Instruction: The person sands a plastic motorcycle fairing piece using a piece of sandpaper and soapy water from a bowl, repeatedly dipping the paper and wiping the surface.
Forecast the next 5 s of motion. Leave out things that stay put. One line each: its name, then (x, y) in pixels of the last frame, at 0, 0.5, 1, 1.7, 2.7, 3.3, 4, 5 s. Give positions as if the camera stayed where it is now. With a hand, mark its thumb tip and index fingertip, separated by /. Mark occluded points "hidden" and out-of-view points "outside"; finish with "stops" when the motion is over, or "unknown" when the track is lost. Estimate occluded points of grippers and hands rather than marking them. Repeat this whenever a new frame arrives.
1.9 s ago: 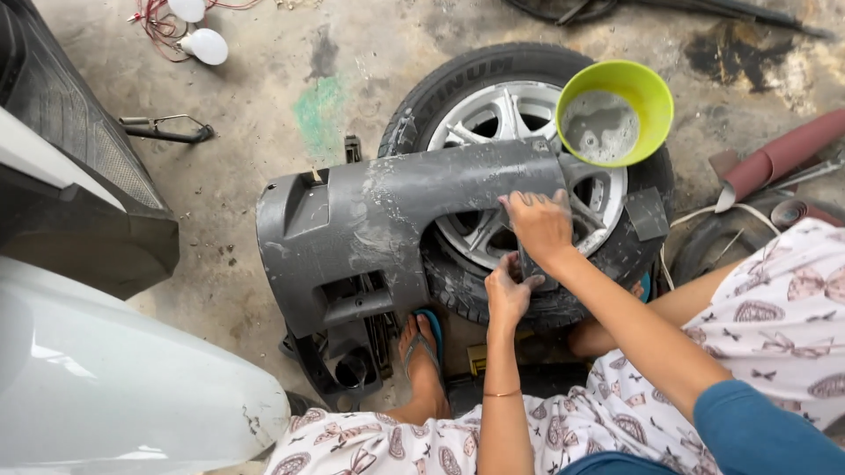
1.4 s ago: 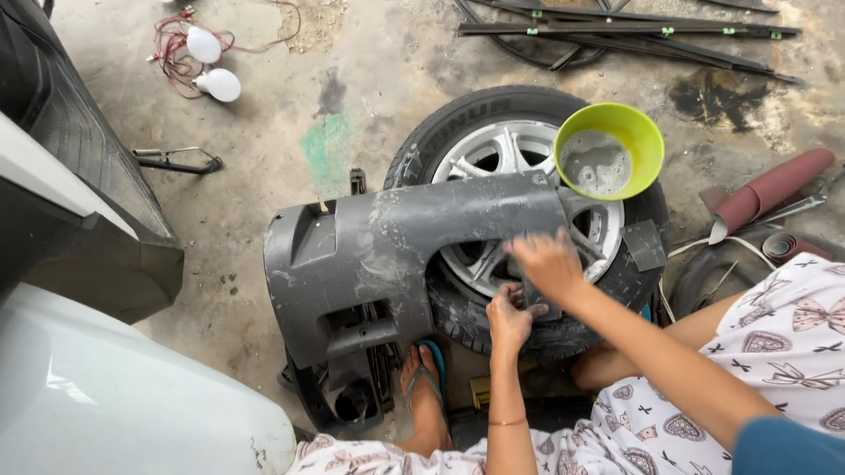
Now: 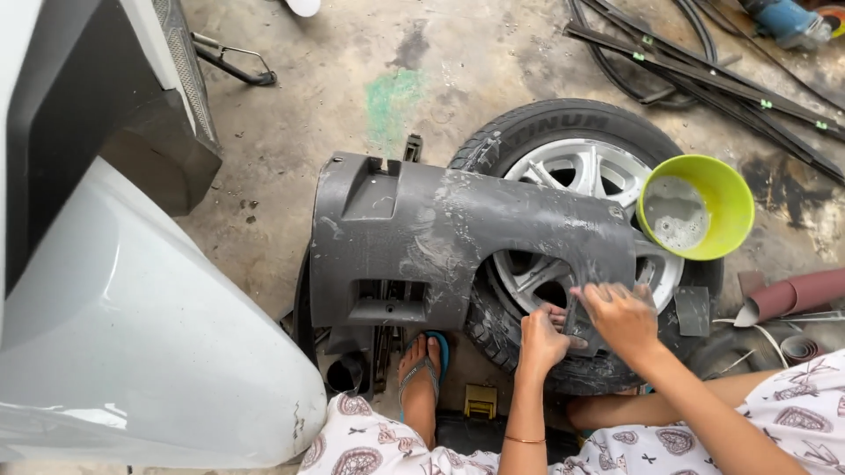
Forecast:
small gray piece of sandpaper: (605, 293) (588, 289) (602, 257) (625, 254) (589, 253) (589, 252) (597, 277) (613, 248)
left hand: (585, 345)/(566, 319) (558, 341)/(558, 322) (589, 314)/(571, 303) (616, 331)/(593, 294) (568, 312)/(559, 297) (567, 309)/(562, 299) stops
right hand: (578, 291)/(593, 300) (565, 289)/(576, 302) (606, 232)/(611, 240) (643, 233)/(621, 237) (590, 234)/(602, 256) (589, 234)/(603, 256) (574, 278)/(585, 291) (603, 242)/(608, 257)

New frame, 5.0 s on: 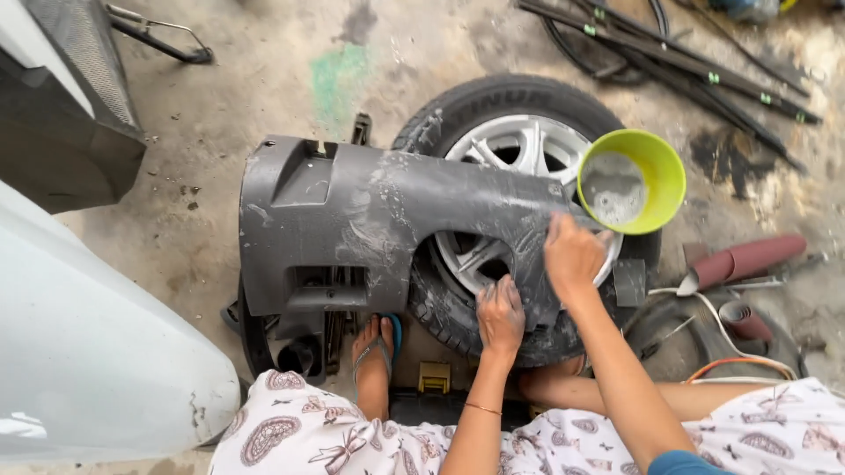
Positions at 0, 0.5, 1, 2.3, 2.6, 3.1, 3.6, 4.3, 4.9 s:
dark gray plastic fairing panel: (403, 222) (404, 216) (404, 216) (417, 208) (420, 204) (413, 212) stops
small gray piece of sandpaper: (562, 227) (585, 256) (600, 286) (579, 261) (574, 275) (573, 256) (565, 208) (531, 225) (546, 234)
left hand: (510, 282)/(511, 276) (539, 273)/(513, 244) (578, 302)/(583, 264) (547, 204)/(540, 179) (549, 201)/(541, 177) (479, 181)/(469, 159) (422, 175)/(413, 150) (505, 231)/(510, 200) (473, 223)/(472, 196)
right hand: (554, 220)/(558, 236) (592, 241)/(586, 251) (606, 272)/(591, 296) (559, 259)/(559, 272) (559, 272)/(562, 283) (557, 247)/(563, 267) (565, 197)/(568, 215) (535, 207)/(541, 225) (550, 224)/(562, 233)

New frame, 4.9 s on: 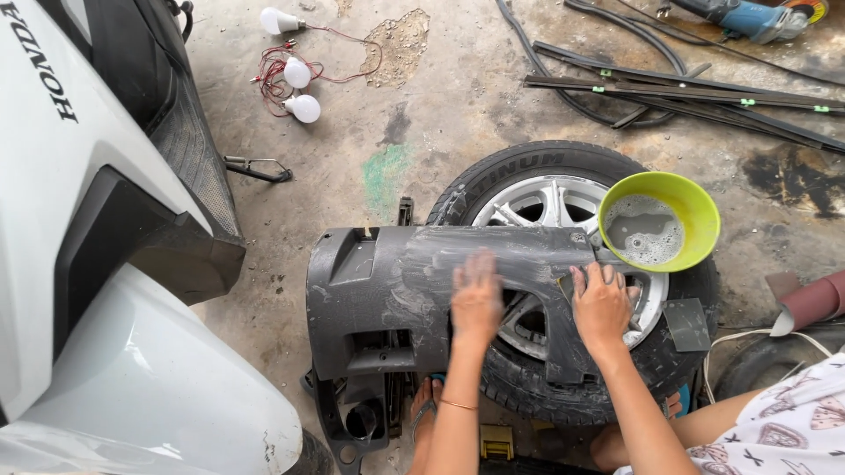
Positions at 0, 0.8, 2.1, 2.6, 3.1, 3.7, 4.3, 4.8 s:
small gray piece of sandpaper: (572, 282) (553, 270) (574, 274) (588, 277) (587, 281) stops
left hand: (498, 281)/(493, 257) (538, 301)/(528, 274) (493, 282)/(479, 260) (498, 262)/(484, 242) (551, 257)/(543, 239) (535, 264)/(515, 245) (517, 260)/(484, 246) (470, 295)/(475, 306)
right hand: (573, 272)/(588, 279) (554, 256)/(569, 269) (578, 262)/(592, 267) (593, 267)/(597, 277) (589, 270)/(592, 282) (588, 271)/(589, 286) (587, 272)/(587, 286) (594, 275)/(594, 299)

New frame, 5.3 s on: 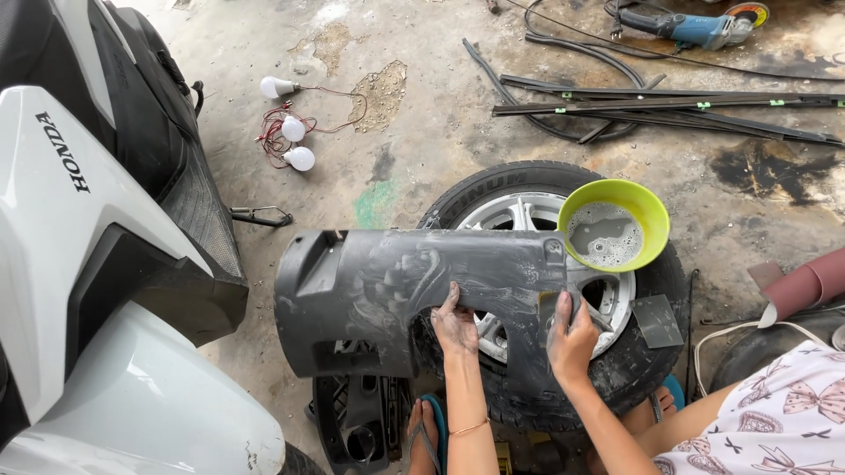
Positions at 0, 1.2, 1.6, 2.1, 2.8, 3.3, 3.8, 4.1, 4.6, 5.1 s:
dark gray plastic fairing panel: (420, 290) (473, 254) (472, 256) (472, 256) (455, 254) (431, 244) (452, 246) (475, 247) stops
small gray piece of sandpaper: (553, 307) (540, 422) (581, 357) (588, 352) (589, 359) (578, 365) (590, 357) (613, 356) (592, 331) (591, 321)
left hand: (458, 289)/(450, 286) (498, 290)/(461, 275) (544, 386)/(513, 349) (564, 412)/(540, 367) (505, 384)/(499, 361) (448, 320)/(396, 291) (487, 309)/(447, 296) (539, 299)/(481, 291) (546, 294)/(500, 299) (542, 289)/(505, 298)
right hand: (563, 297)/(554, 315) (527, 392)/(537, 422) (582, 330)/(586, 334) (595, 333)/(594, 332) (590, 345)/(620, 354) (582, 350)/(597, 350) (591, 340)/(614, 348) (618, 338)/(631, 341) (584, 320)/(593, 339) (570, 314)/(580, 329)

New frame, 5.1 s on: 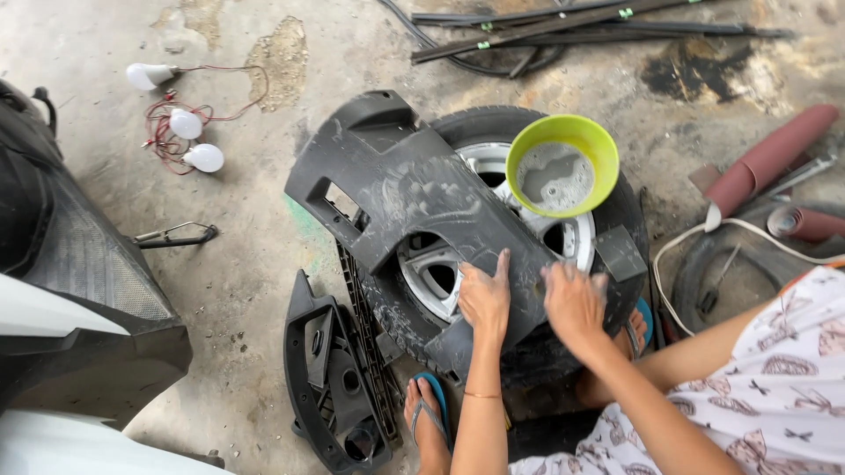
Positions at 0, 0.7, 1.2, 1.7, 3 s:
small gray piece of sandpaper: (562, 274) (556, 284) (549, 297) stops
right hand: (541, 273)/(553, 284) (533, 285)/(543, 296) (526, 295)/(537, 306) (525, 297)/(536, 306) (528, 304)/(540, 314)

